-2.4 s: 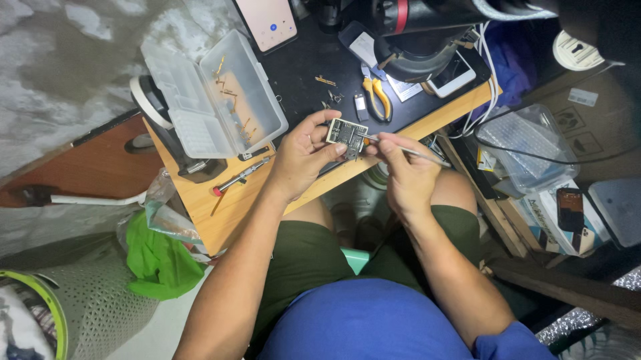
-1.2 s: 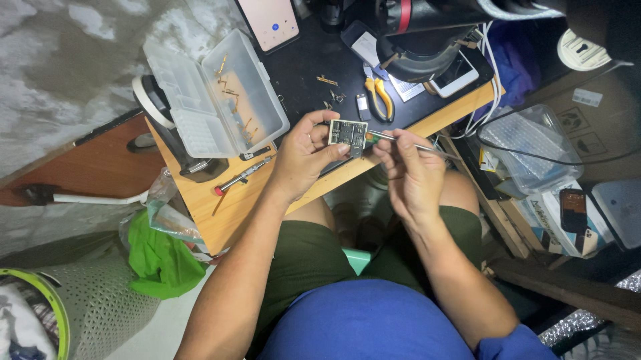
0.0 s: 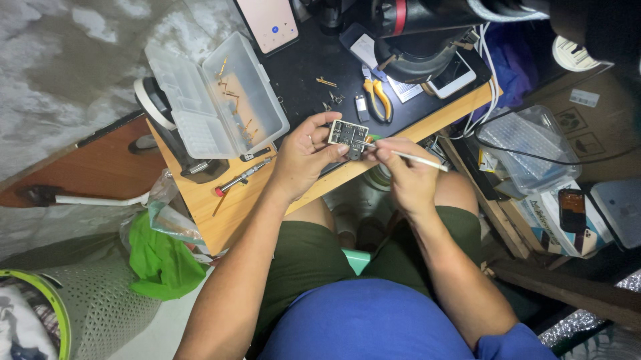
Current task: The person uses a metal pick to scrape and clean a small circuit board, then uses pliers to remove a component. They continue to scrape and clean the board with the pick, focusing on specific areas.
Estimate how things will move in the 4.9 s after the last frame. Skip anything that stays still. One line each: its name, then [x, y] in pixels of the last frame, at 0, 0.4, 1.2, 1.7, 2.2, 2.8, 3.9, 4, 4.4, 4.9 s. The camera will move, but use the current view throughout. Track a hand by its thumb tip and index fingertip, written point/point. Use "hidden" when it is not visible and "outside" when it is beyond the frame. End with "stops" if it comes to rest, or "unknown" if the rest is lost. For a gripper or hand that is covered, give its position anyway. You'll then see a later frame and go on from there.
thin metal pick: [406, 156] [409, 159] [405, 165] [408, 164] [407, 163] [409, 154] [398, 166] [405, 162] stops
left hand: [343, 148]/[340, 116] [346, 149]/[340, 117] [349, 154]/[349, 115] [350, 153]/[351, 115] [349, 153]/[351, 116] [349, 154]/[353, 119] [343, 148]/[347, 119] [343, 147]/[346, 120] stops
right hand: [381, 152]/[379, 144] [382, 154]/[383, 144] [377, 152]/[379, 143] [381, 151]/[381, 143] [383, 153]/[380, 142] [387, 147]/[381, 140] [372, 164]/[370, 153] [379, 159]/[379, 147] [384, 156]/[387, 147] [378, 155]/[381, 147]

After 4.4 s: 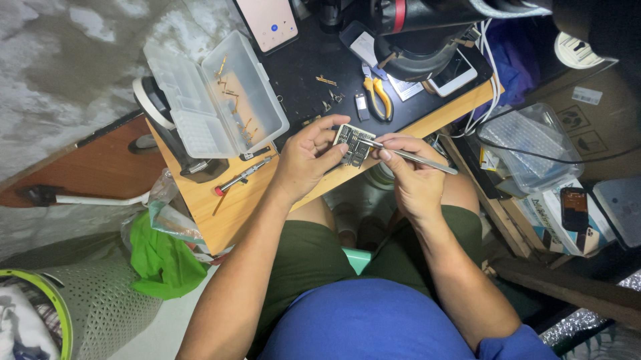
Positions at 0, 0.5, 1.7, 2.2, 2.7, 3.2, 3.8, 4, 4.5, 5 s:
thin metal pick: [409, 156] [404, 157] [399, 166] [394, 177] [395, 172] [394, 177] [391, 175] [401, 166] [386, 180] [380, 181]
right hand: [384, 155]/[388, 146] [378, 154]/[382, 146] [383, 161]/[384, 150] [381, 169]/[384, 162] [382, 164]/[382, 154] [382, 169]/[383, 160] [380, 166]/[381, 159] [383, 160]/[381, 151] [375, 171]/[377, 163] [368, 172]/[369, 165]

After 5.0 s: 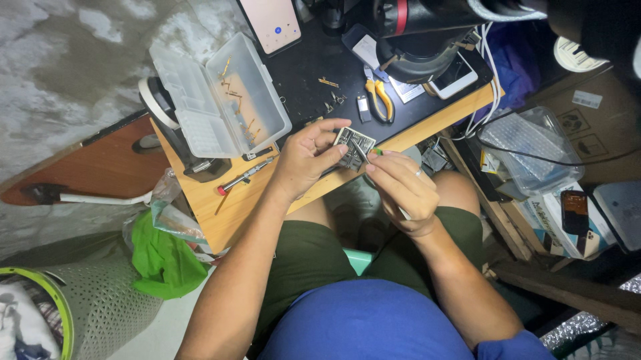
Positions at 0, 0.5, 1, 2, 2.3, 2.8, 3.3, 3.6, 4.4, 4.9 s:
thin metal pick: [382, 181] [393, 170] [406, 158] [400, 155] [401, 156] [401, 156] [394, 161] [403, 161] [399, 157] [403, 160]
right hand: [370, 173]/[371, 165] [384, 166]/[383, 156] [393, 159]/[394, 149] [394, 153]/[388, 149] [392, 155]/[389, 147] [394, 155]/[390, 149] [385, 163]/[382, 155] [391, 161]/[392, 151] stops

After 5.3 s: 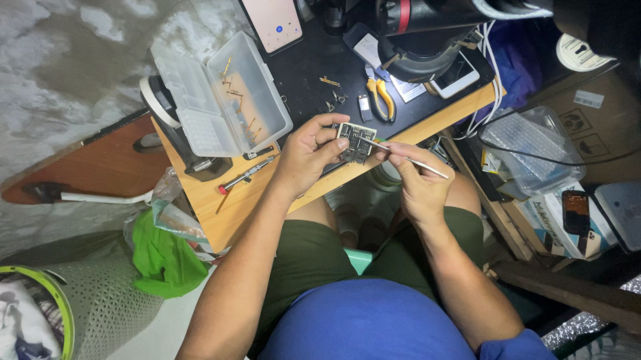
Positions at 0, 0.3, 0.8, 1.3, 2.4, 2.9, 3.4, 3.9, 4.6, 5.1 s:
small circuit board module with white frame and green tab: [357, 141] [357, 141] [357, 140] [357, 140] [352, 139] [349, 140] [349, 138] [344, 139] [341, 138] [339, 140]
thin metal pick: [406, 158] [403, 152] [402, 153] [400, 155] [395, 159] [397, 153] [400, 152] [399, 153] [423, 151] [397, 132]
right hand: [394, 157]/[392, 147] [401, 152]/[398, 143] [397, 154]/[393, 145] [392, 153]/[390, 145] [381, 158]/[378, 148] [388, 154]/[387, 144] [388, 153]/[386, 145] [390, 152]/[387, 145] [430, 138]/[408, 153] [369, 138]/[366, 134]

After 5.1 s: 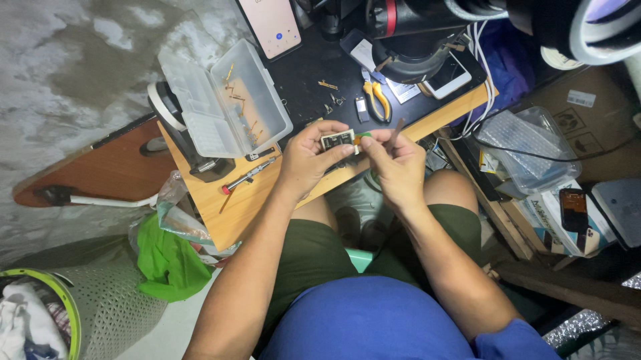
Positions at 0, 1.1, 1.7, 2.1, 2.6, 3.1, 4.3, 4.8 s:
thin metal pick: [395, 135] [390, 135] [394, 139] [395, 139] [384, 147] [385, 145] [377, 159] [382, 155]
left hand: [349, 149]/[346, 129] [346, 148]/[346, 138] [350, 148]/[351, 137] [348, 148]/[351, 140] [348, 147]/[348, 142] [349, 147]/[349, 143] stops
right hand: [367, 141]/[365, 137] [370, 141]/[362, 131] [370, 143]/[364, 133] [369, 145]/[369, 132] [358, 154]/[361, 134] [358, 150]/[360, 136] [358, 149]/[365, 147] [361, 151]/[367, 151]

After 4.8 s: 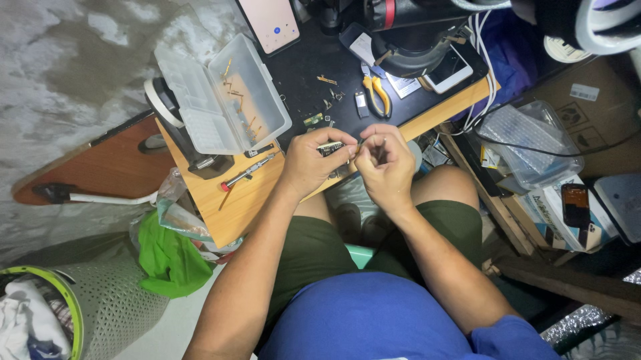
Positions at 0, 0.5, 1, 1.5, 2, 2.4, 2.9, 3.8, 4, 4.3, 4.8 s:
small circuit board module with white frame and green tab: [332, 150] [331, 150] [329, 148] [331, 146] [346, 142] [349, 143] [351, 148] [358, 135] [356, 136] stops
thin metal pick: [382, 152] [397, 138] [397, 139] [389, 147] [406, 137] [409, 136] [393, 137] [399, 137] [395, 138] [394, 137] [389, 139]
left hand: [351, 148]/[352, 142] [349, 147]/[351, 142] [346, 143]/[349, 138] [344, 138]/[348, 131] [344, 145]/[347, 126] [342, 135]/[345, 123] [338, 134]/[347, 126] [356, 151]/[348, 109] [354, 152]/[350, 111] [352, 149]/[354, 122] [350, 146]/[353, 127]
right hand: [360, 148]/[366, 148] [368, 143]/[368, 147] [374, 147]/[372, 134] [363, 150]/[359, 143] [385, 134]/[375, 135] [391, 134]/[378, 134] [363, 146]/[363, 135] [366, 148]/[374, 123] [366, 149]/[371, 122] stops

